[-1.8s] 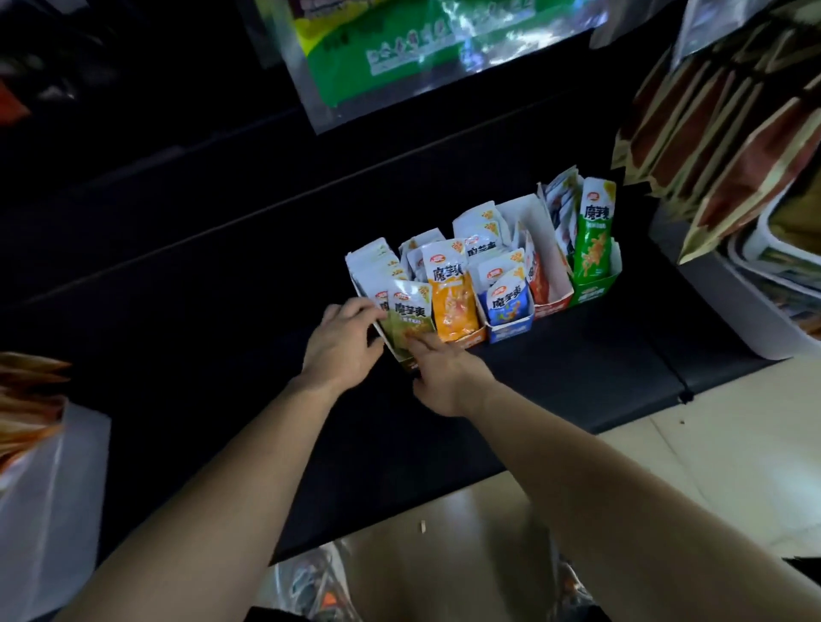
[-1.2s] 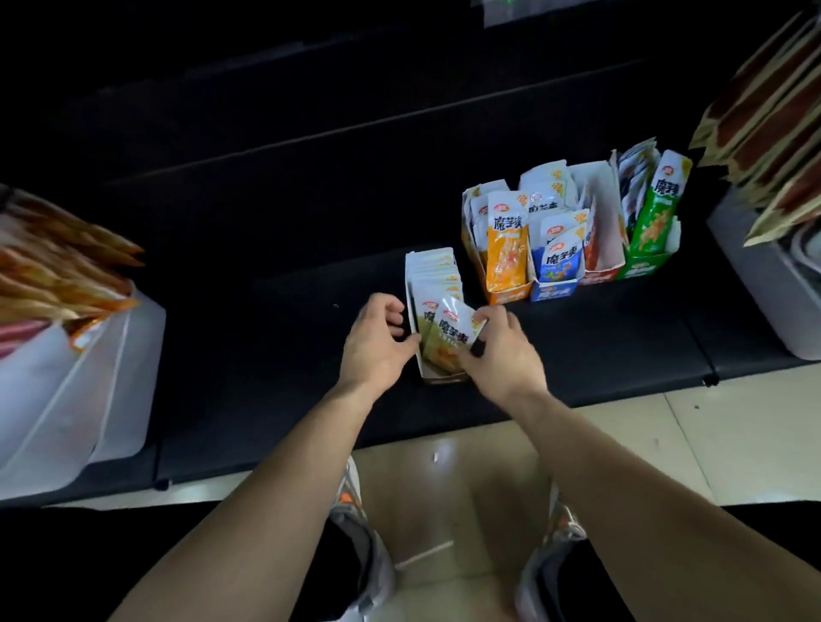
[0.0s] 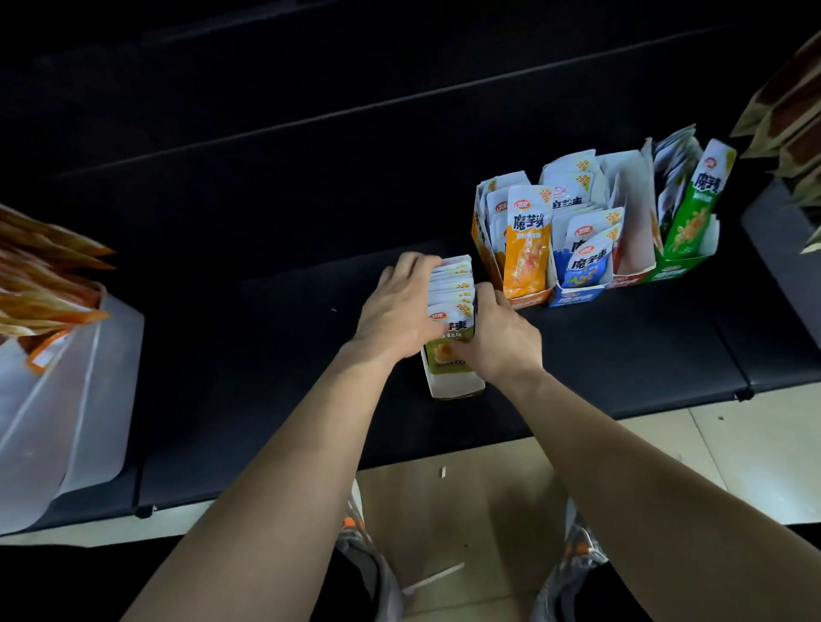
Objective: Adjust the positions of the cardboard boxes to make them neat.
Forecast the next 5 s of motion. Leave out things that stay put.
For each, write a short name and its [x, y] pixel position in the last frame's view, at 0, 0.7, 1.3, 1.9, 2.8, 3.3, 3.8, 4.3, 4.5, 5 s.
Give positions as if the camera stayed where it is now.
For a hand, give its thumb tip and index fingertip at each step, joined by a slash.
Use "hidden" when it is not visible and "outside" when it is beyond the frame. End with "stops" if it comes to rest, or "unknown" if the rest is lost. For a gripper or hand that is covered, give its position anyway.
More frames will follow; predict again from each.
cardboard box of olive-green snack packets: [449, 331] [447, 330] [446, 328] [445, 329] [446, 312] [446, 313] [414, 276] [406, 257] stops
left hand: [447, 328]/[438, 261] [441, 314]/[436, 263] [442, 315]/[428, 260] [428, 336]/[415, 278] [433, 333]/[419, 289] [429, 299]/[418, 293] [401, 276]/[389, 259] [449, 255]/[446, 238] [520, 248]/[506, 196] [516, 235]/[503, 186]
right hand: [451, 343]/[475, 300] [448, 329]/[468, 275] [452, 338]/[463, 239] [443, 337]/[431, 272] [446, 305]/[434, 240] [475, 321]/[498, 301] [451, 288]/[434, 276] [515, 295]/[519, 264] [524, 315]/[523, 281] [529, 317]/[524, 287]

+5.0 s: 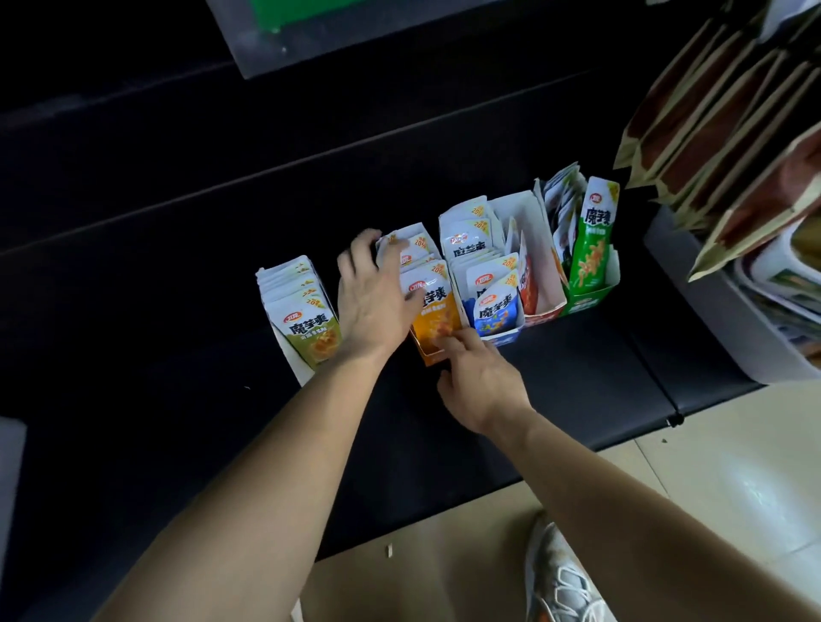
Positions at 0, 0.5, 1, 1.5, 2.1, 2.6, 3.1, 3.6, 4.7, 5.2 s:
cardboard box of orange snack packets: [425, 295] [431, 387] [433, 414] [435, 411] [445, 415] [450, 405] [448, 411] [447, 408] stops
left hand: [420, 289]/[398, 241] [416, 375]/[394, 309] [399, 391]/[379, 337] [403, 390]/[392, 341] [426, 401]/[413, 360] [423, 402]/[415, 364] [421, 402]/[409, 367] [421, 403]/[411, 372] [415, 405]/[412, 377] [422, 408]/[418, 380]
right hand: [445, 373]/[438, 340] [442, 443]/[436, 430] [437, 425]/[411, 329] [436, 422]/[418, 346] [433, 367]/[433, 376] [488, 328]/[465, 320] [484, 356]/[465, 336] [447, 420]/[443, 334] [448, 437]/[438, 366] [471, 397]/[448, 348]

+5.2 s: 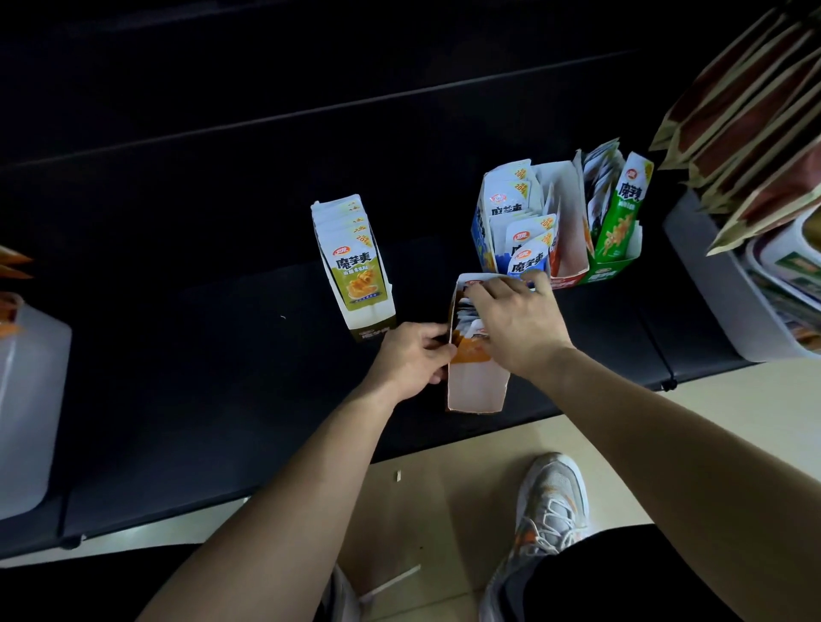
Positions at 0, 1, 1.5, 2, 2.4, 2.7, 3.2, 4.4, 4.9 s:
left hand: [454, 345]/[450, 322] [476, 336]/[459, 308] [480, 296]/[465, 313] [465, 334]/[459, 305] [465, 352]/[451, 301] [464, 356]/[454, 301] [463, 331]/[449, 312] [467, 318]/[448, 309] [467, 314]/[456, 325]
right hand: [495, 342]/[481, 295] [475, 351]/[499, 275] [492, 340]/[504, 277] [478, 346]/[479, 292] [481, 337]/[487, 289] [489, 323]/[495, 295] [468, 334]/[492, 274] [511, 340]/[524, 317] [497, 313]/[506, 325]

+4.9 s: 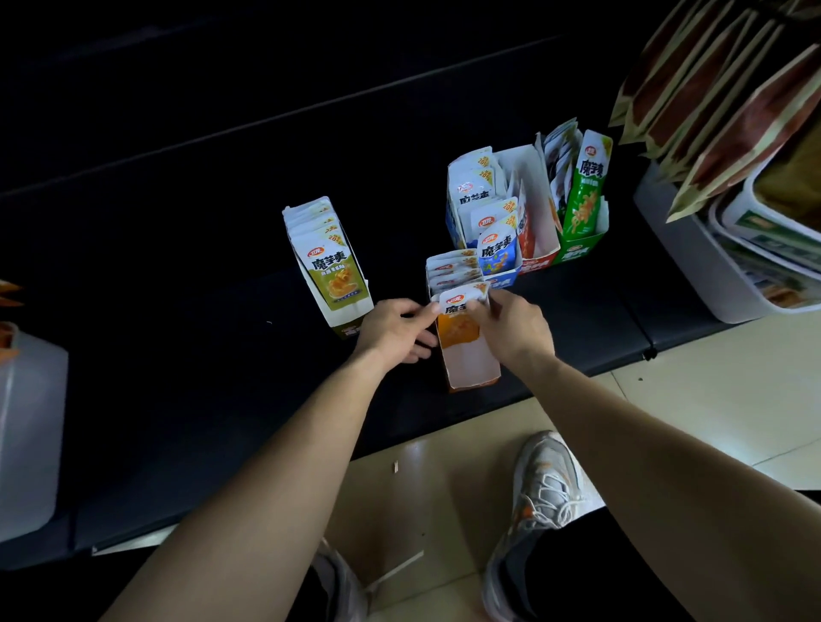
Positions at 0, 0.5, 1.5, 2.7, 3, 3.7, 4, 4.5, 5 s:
cardboard box of orange snack packets: [463, 321] [465, 321] [471, 320] [379, 254] stops
cardboard box of blue snack packets: [484, 217] [484, 217] [484, 217] [484, 217] [484, 220] [495, 283] stops
left hand: [439, 301]/[431, 313] [440, 305]/[422, 264] [455, 307]/[427, 260] [359, 296]/[350, 280] [426, 285]/[422, 274] [490, 312]/[478, 282] [479, 317]/[470, 296] [462, 316]/[445, 288] [486, 329]/[470, 282]
right hand: [469, 298]/[481, 309] [458, 301]/[492, 268] [472, 311]/[500, 288] [409, 267]/[400, 244] [493, 285]/[492, 261] [514, 342]/[526, 285] [499, 339]/[479, 248] [497, 333]/[484, 275] [501, 332]/[489, 285]

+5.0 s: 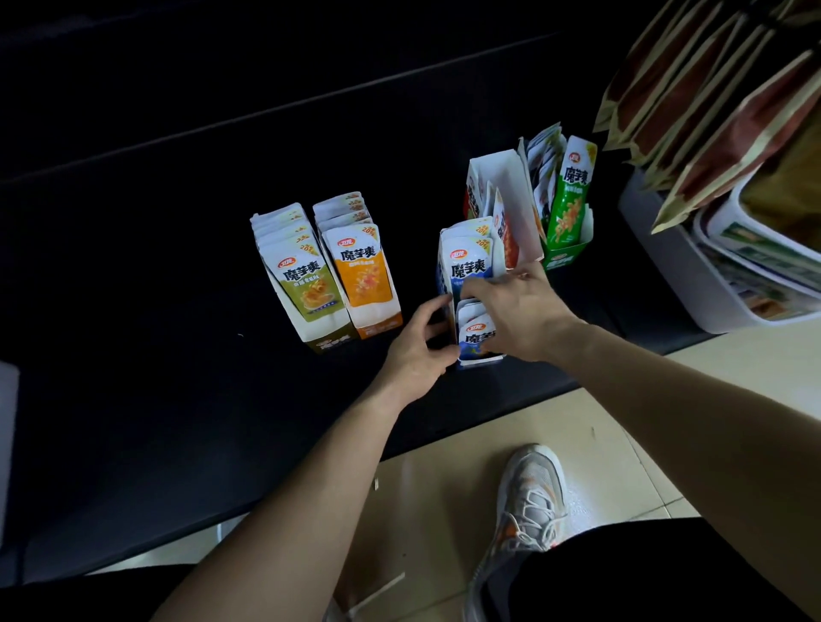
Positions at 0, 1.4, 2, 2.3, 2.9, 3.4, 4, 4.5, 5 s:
left hand: [468, 345]/[451, 294] [472, 316]/[434, 216] [473, 316]/[447, 219] [470, 311]/[436, 219] [462, 335]/[428, 261] [464, 332]/[431, 258] [453, 249]/[453, 237] [446, 240]/[448, 232] [448, 240]/[451, 237]
right hand: [483, 346]/[471, 298] [485, 332]/[500, 223] [482, 326]/[512, 222] [482, 329]/[496, 247] [477, 346]/[486, 270] [472, 345]/[492, 291] [483, 347]/[477, 261] [474, 355]/[460, 278] [493, 362]/[481, 301]

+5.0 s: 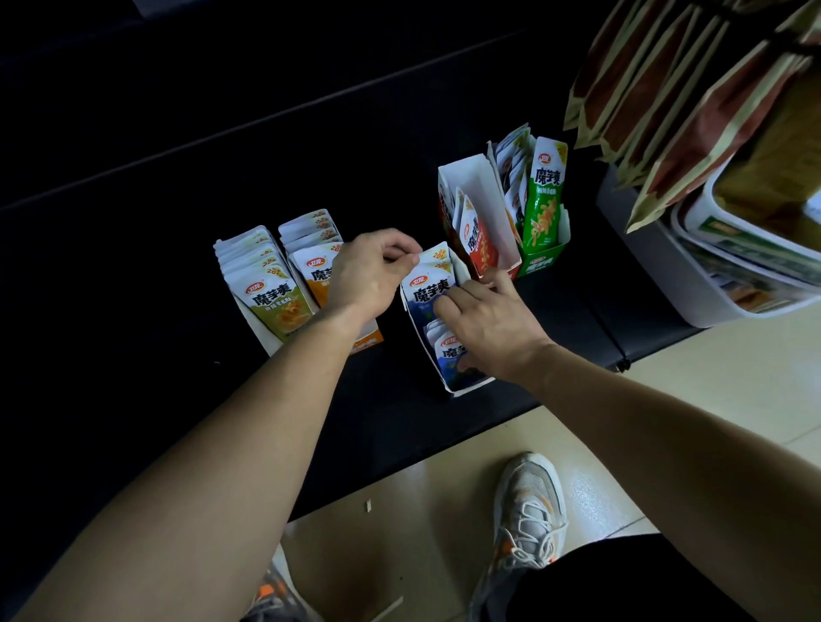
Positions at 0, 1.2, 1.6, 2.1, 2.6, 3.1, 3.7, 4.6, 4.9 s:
left hand: [418, 254]/[421, 251] [411, 255]/[410, 250] [402, 257]/[427, 267] [421, 275]/[428, 269] [431, 294]/[422, 269] [433, 298]/[427, 288] [431, 281]/[427, 279] [432, 274]/[431, 256] [416, 263]/[424, 258]
right hand: [475, 375]/[458, 313] [452, 365]/[436, 285] [461, 369]/[446, 294] [471, 380]/[460, 325] [469, 381]/[459, 327] [470, 381]/[459, 328] [466, 377]/[457, 323] [458, 364]/[453, 300] [457, 365]/[453, 298]

